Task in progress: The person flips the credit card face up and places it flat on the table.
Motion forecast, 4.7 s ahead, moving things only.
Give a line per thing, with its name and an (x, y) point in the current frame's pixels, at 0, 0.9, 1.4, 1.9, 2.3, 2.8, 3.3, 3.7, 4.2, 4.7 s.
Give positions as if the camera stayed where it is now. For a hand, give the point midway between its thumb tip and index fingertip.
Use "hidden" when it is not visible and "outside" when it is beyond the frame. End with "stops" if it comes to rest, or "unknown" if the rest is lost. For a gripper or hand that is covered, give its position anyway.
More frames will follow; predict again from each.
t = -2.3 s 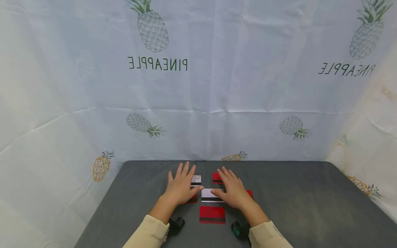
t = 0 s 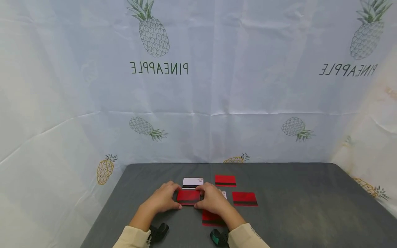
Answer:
red VIP card: (189, 196) (193, 194) (195, 192) (194, 190) (191, 190) (191, 190) (188, 195) (189, 199) stops
left hand: (181, 202) (189, 199) (189, 196) (189, 195) (189, 195) (189, 197) (183, 201) stops
right hand: (194, 201) (189, 198) (191, 194) (190, 192) (188, 193) (186, 192) (190, 194) (194, 200) stops

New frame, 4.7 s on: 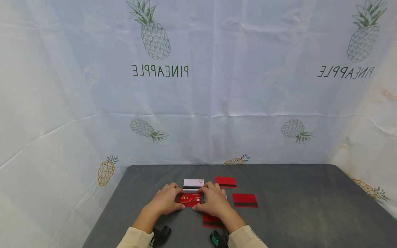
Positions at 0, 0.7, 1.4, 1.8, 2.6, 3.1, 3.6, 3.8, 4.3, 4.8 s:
white floral card: (226, 197) (226, 197) (226, 197) (215, 200) (216, 199) (216, 199) (218, 196) stops
left hand: (183, 204) (183, 203) (183, 204) (186, 200) (208, 201) (209, 203) (209, 200) (212, 200) (216, 200) (216, 199)
right hand: (194, 203) (199, 200) (221, 203) (222, 204) (223, 203) (221, 201) (221, 199) (219, 199) (216, 200) (216, 199)

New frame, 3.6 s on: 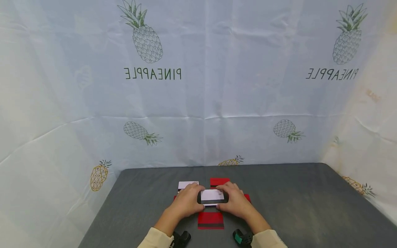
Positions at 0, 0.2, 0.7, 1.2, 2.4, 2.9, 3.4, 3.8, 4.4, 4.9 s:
right hand: (216, 200) (214, 200) (211, 201) (210, 200) (211, 195) (212, 194) (210, 193) (214, 197) (215, 203) (215, 204)

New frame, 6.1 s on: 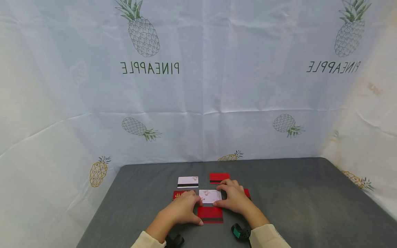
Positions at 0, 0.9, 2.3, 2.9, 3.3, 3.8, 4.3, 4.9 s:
red VIP card: (210, 215) (209, 214) (213, 197) (209, 198) (208, 198) (210, 201) (210, 212) (210, 213)
left hand: (202, 219) (200, 220) (208, 205) (209, 207) (208, 207) (204, 208) (204, 218) (204, 220)
right hand: (214, 199) (211, 218) (207, 201) (207, 199) (208, 198) (213, 203) (215, 218) (216, 218)

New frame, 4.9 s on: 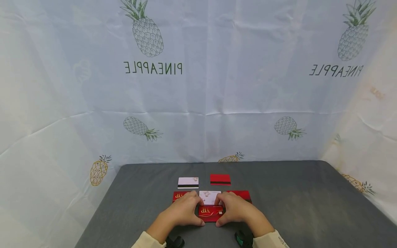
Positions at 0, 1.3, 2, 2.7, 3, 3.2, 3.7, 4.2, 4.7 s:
left hand: (204, 220) (203, 220) (221, 205) (229, 206) (228, 204) (229, 203) (231, 199) stops
right hand: (216, 219) (239, 202) (242, 203) (241, 202) (241, 203) (239, 202) (230, 199) stops

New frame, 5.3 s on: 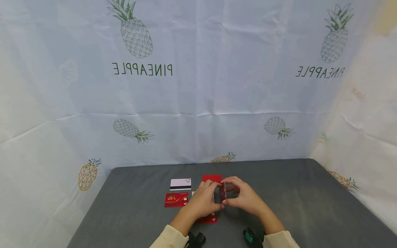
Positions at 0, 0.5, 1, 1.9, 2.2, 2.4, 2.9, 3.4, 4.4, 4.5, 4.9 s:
red VIP card: (223, 192) (225, 193) (227, 195) (226, 198) stops
left hand: (223, 198) (220, 198) (220, 199) (219, 202) (219, 202) (216, 197) (184, 182) (176, 185) stops
right hand: (222, 194) (228, 196) (231, 198) (231, 202) (231, 202) (231, 202) (231, 201) (231, 201) (187, 185) stops

